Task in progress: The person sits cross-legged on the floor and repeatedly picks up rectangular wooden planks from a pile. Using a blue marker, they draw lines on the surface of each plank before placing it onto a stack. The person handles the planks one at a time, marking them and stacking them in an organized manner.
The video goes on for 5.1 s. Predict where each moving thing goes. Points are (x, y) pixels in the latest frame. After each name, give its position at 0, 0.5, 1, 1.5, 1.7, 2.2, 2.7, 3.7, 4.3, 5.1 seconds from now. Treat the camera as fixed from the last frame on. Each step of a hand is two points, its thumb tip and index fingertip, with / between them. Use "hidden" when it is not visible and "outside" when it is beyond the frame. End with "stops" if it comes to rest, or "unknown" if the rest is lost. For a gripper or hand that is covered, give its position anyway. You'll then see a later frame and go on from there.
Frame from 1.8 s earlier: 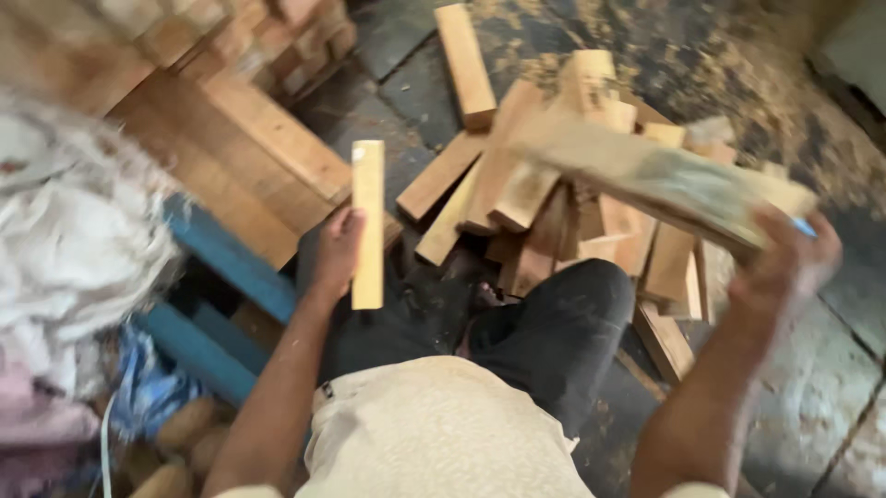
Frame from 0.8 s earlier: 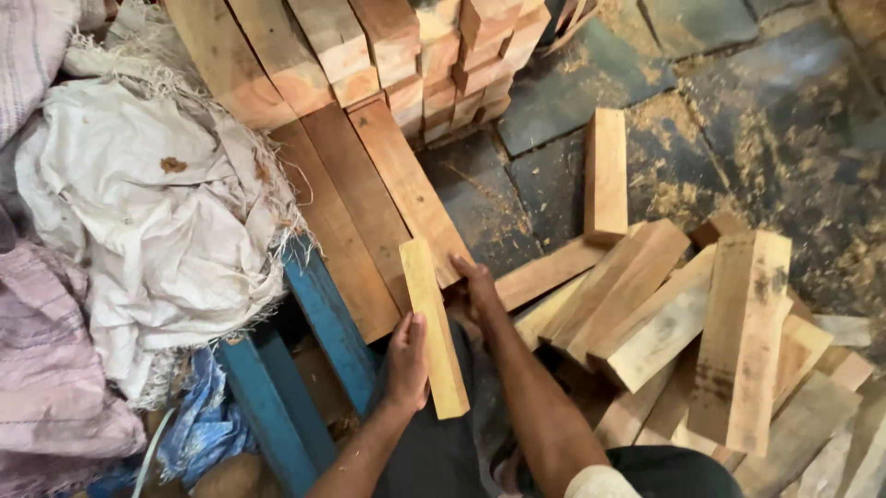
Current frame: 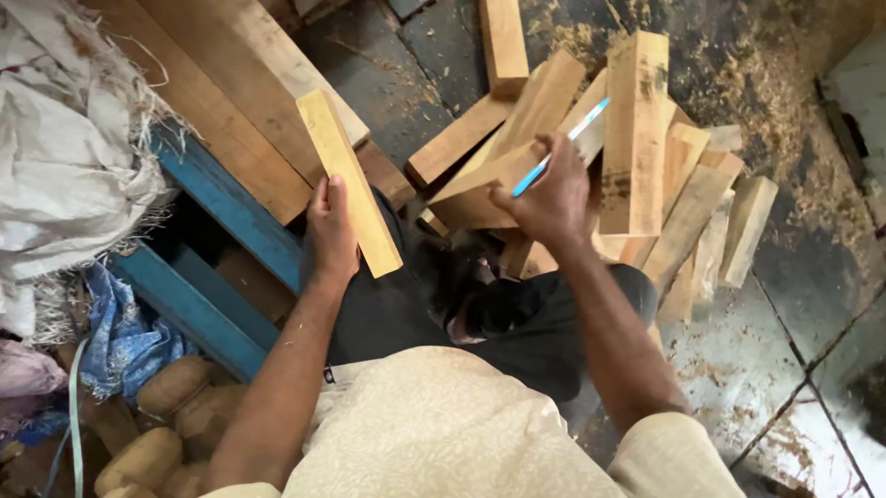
thin yellow wooden strip: (349, 183) (458, 203) (501, 207) (503, 205) (507, 206) (505, 204) (504, 204) (494, 205) (454, 197) (497, 208)
blue and white marker: (559, 148) (544, 203) (548, 226) (580, 203) (567, 207) (564, 204) (563, 207) (564, 177) (542, 211) (579, 220)
light reddish wooden plank: (485, 194) (502, 209) (511, 211) (518, 207) (520, 209) (518, 206) (516, 206) (516, 208) (496, 206) (512, 210)
left hand: (334, 181)/(352, 179) (455, 194)/(460, 190) (507, 195)/(504, 192) (510, 194)/(506, 196) (514, 194)/(510, 193) (511, 193)/(509, 188) (513, 193)/(505, 183) (497, 193)/(492, 193) (450, 185)/(458, 188) (504, 197)/(499, 192)
right hand: (496, 190)/(544, 138) (498, 230)/(542, 186) (523, 222)/(535, 207) (580, 194)/(564, 182) (561, 197)/(548, 187) (555, 194)/(546, 185) (552, 195)/(545, 186) (550, 168)/(543, 157) (485, 236)/(543, 193) (571, 212)/(564, 197)

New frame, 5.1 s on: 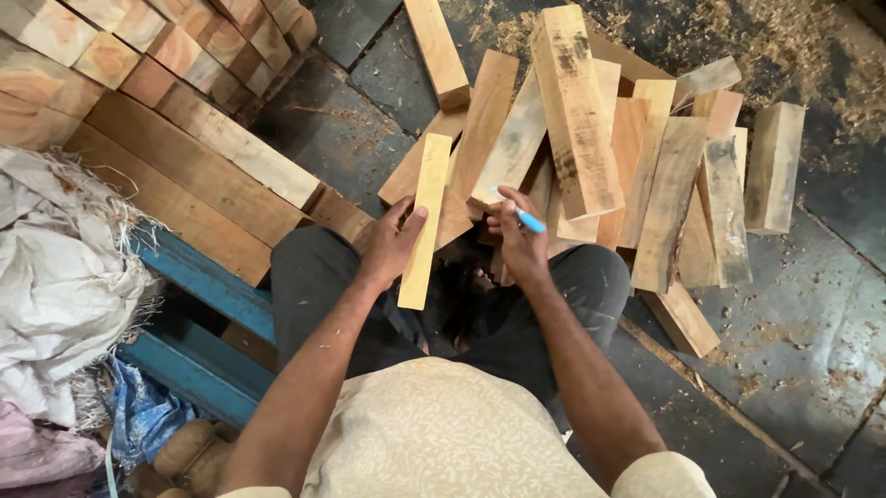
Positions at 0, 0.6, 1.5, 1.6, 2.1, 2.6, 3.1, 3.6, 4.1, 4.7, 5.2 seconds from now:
thin yellow wooden strip: (425, 221) (428, 222) (428, 220) (424, 221) (298, 237) (307, 220) (378, 224) (426, 225) stops
blue and white marker: (519, 212) (491, 210) (459, 302) (453, 315) (397, 222) (456, 220) (475, 234) (475, 237) (498, 214) (488, 217) (483, 220)
light reddish wooden plank: (451, 219) (455, 217) (451, 219) (448, 220) (452, 229) (455, 241) (457, 222) stops
left hand: (424, 210)/(426, 205) (428, 211)/(425, 202) (427, 210)/(423, 202) (424, 208)/(422, 200) (280, 225)/(294, 225) (286, 209)/(308, 208) (365, 215)/(380, 210) (424, 211)/(427, 207) stops
right hand: (506, 206)/(501, 192) (481, 207)/(476, 195) (443, 306)/(439, 304) (439, 320)/(435, 315) (412, 255)/(408, 236) (428, 254)/(453, 221) (424, 253)/(456, 222) (450, 264)/(473, 236) (487, 205)/(481, 194) (474, 214)/(472, 201) (468, 215)/(465, 203)

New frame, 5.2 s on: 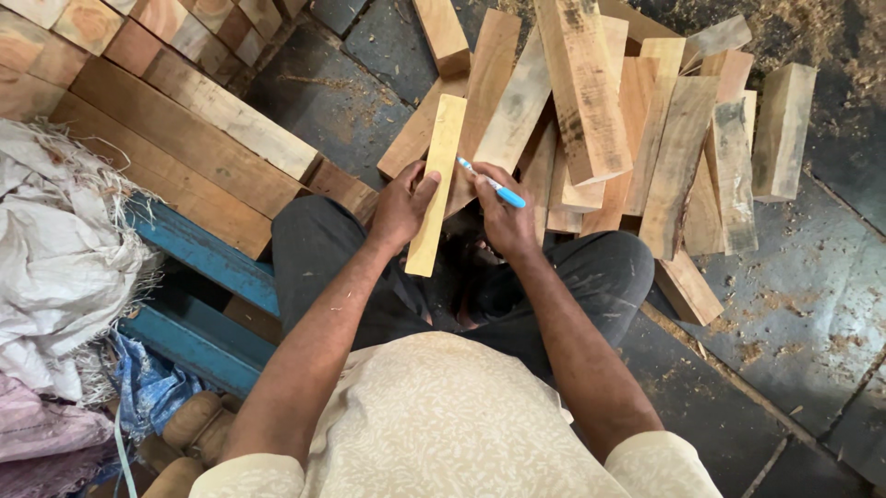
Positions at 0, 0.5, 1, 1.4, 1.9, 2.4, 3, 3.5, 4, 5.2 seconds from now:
thin yellow wooden strip: (436, 185) (437, 187) (391, 184) (376, 184) (423, 183) (425, 185) (427, 180) (426, 179) (379, 173) (353, 175)
blue and white marker: (493, 184) (491, 206) (463, 161) (470, 175) (495, 172) (493, 164) (486, 160) (482, 169) (497, 209) hidden
light reddish wooden plank: (460, 188) (461, 185) (440, 184) (437, 176) (452, 180) (453, 177) (452, 175) (451, 178) (437, 183) (647, 141)
left hand: (437, 174)/(437, 174) (437, 174)/(438, 172) (385, 174)/(389, 168) (366, 175)/(382, 172) (418, 170)/(425, 169) (423, 173)/(423, 167) (425, 166)/(429, 166) (426, 169)/(422, 164) (370, 159)/(382, 164) (338, 160)/(353, 161)
right hand: (477, 178)/(474, 166) (472, 204)/(471, 207) (481, 202)/(454, 158) (420, 204)/(475, 156) (467, 217)/(497, 157) (484, 161)/(477, 151) (475, 159)/(470, 150) (469, 166)/(466, 158) (461, 222)/(485, 186) (724, 264)/(702, 220)

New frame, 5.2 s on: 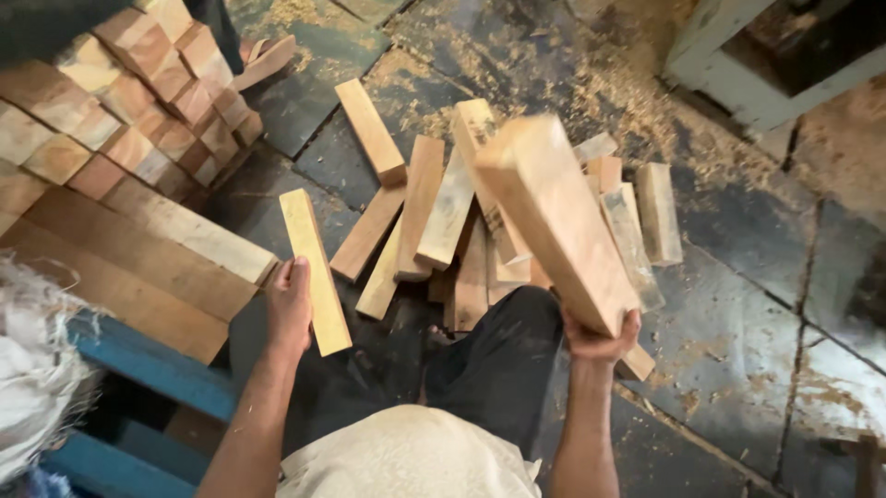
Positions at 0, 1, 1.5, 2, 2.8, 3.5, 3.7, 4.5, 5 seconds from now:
thin yellow wooden strip: (314, 273) (159, 372) (173, 360) (127, 378) (279, 296) (350, 259) (362, 265) stops
blue and white marker: hidden hidden (269, 253) (248, 199) (401, 208) (436, 251) (440, 252) (434, 240) (432, 241)
light reddish wooden plank: (558, 224) (581, 211) stops
dark brown wooden plank: (143, 253) (134, 251) (132, 242) (132, 232) (344, 295) (373, 261) (380, 257) stops
left hand: (300, 261)/(314, 260) (127, 374)/(149, 358) (143, 363)/(159, 349) (96, 387)/(116, 362) (261, 299)/(278, 280) (344, 248)/(351, 245) (360, 250)/(364, 247) stops
right hand: (636, 314)/(613, 282) (236, 291)/(245, 275) (251, 302)/(267, 247) (242, 257)/(241, 196) (378, 275)/(393, 212) (405, 272)/(428, 250) (417, 262)/(434, 249) (426, 236)/(420, 227) (422, 238)/(417, 229)

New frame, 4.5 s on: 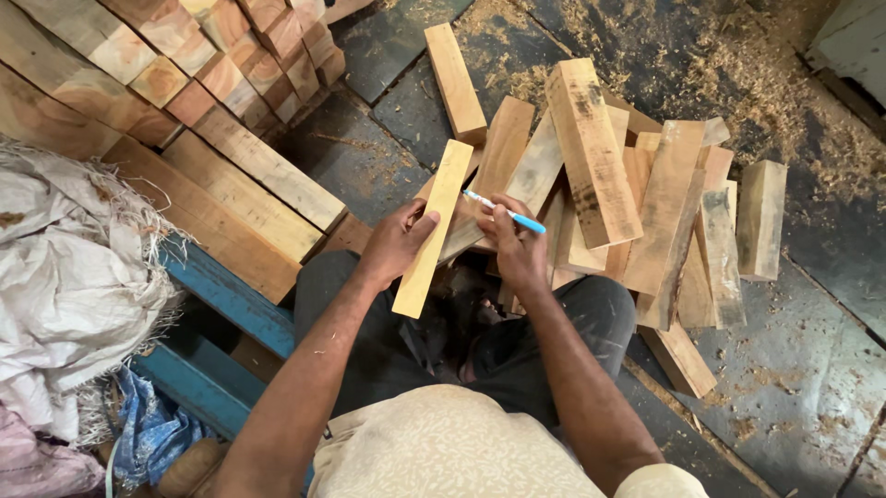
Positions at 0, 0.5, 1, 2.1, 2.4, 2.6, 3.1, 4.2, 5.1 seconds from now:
thin yellow wooden strip: (432, 228) (433, 229) (435, 226) (422, 226) (376, 234) (377, 235) (438, 226) stops
blue and white marker: (507, 213) (505, 214) (501, 214) (491, 184) (463, 194) (480, 233) (490, 239) (513, 219) (506, 218)
dark brown wooden plank: (458, 225) (458, 226) (457, 227) (449, 223) (436, 230) (440, 229) (462, 226) stops
left hand: (436, 215)/(430, 202) (438, 214)/(435, 205) (437, 213)/(433, 205) (420, 211)/(418, 200) (366, 223)/(380, 220) (365, 227)/(379, 220) (439, 211)/(442, 209) (448, 209)/(447, 202) (446, 209)/(444, 200)
right hand: (500, 207)/(493, 197) (495, 209)/(490, 198) (490, 210)/(484, 201) (477, 216)/(476, 171) (456, 252)/(448, 181) (424, 260)/(484, 218) (444, 264)/(491, 222) (500, 214)/(496, 203) (492, 213)/(489, 201)

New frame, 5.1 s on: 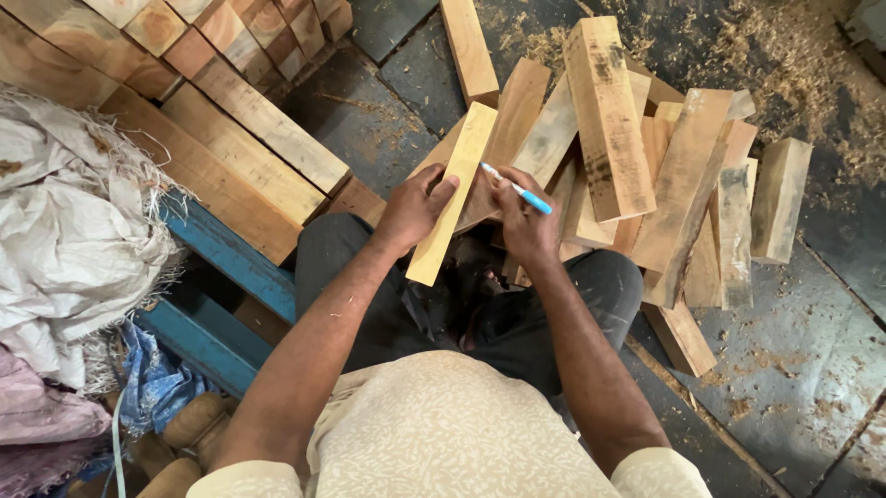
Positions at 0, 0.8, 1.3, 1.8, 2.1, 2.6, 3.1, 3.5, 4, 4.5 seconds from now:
thin yellow wooden strip: (451, 194) (450, 195) (436, 184) (296, 226) (318, 212) (352, 184) (433, 200) (443, 206) stops
blue and white marker: (518, 190) (530, 149) (452, 313) (413, 197) (476, 207) (477, 207) (494, 212) (529, 224) (523, 194) (511, 192)
dark brown wooden plank: (475, 198) (475, 198) (468, 190) (478, 211) (496, 260) (448, 179) (464, 204) stops
left hand: (455, 177)/(453, 167) (453, 178)/(450, 171) (434, 168)/(439, 162) (277, 207)/(292, 197) (295, 192)/(312, 182) (333, 171)/(352, 164) (427, 187)/(437, 188) (446, 193)/(448, 186) stops
right hand: (503, 183)/(500, 171) (509, 146)/(504, 164) (449, 322)/(440, 309) (416, 236)/(422, 218) (449, 242)/(464, 220) (422, 228)/(477, 187) (431, 234)/(471, 221) (512, 212)/(510, 207) (508, 188)/(504, 176) (493, 187)/(495, 173)

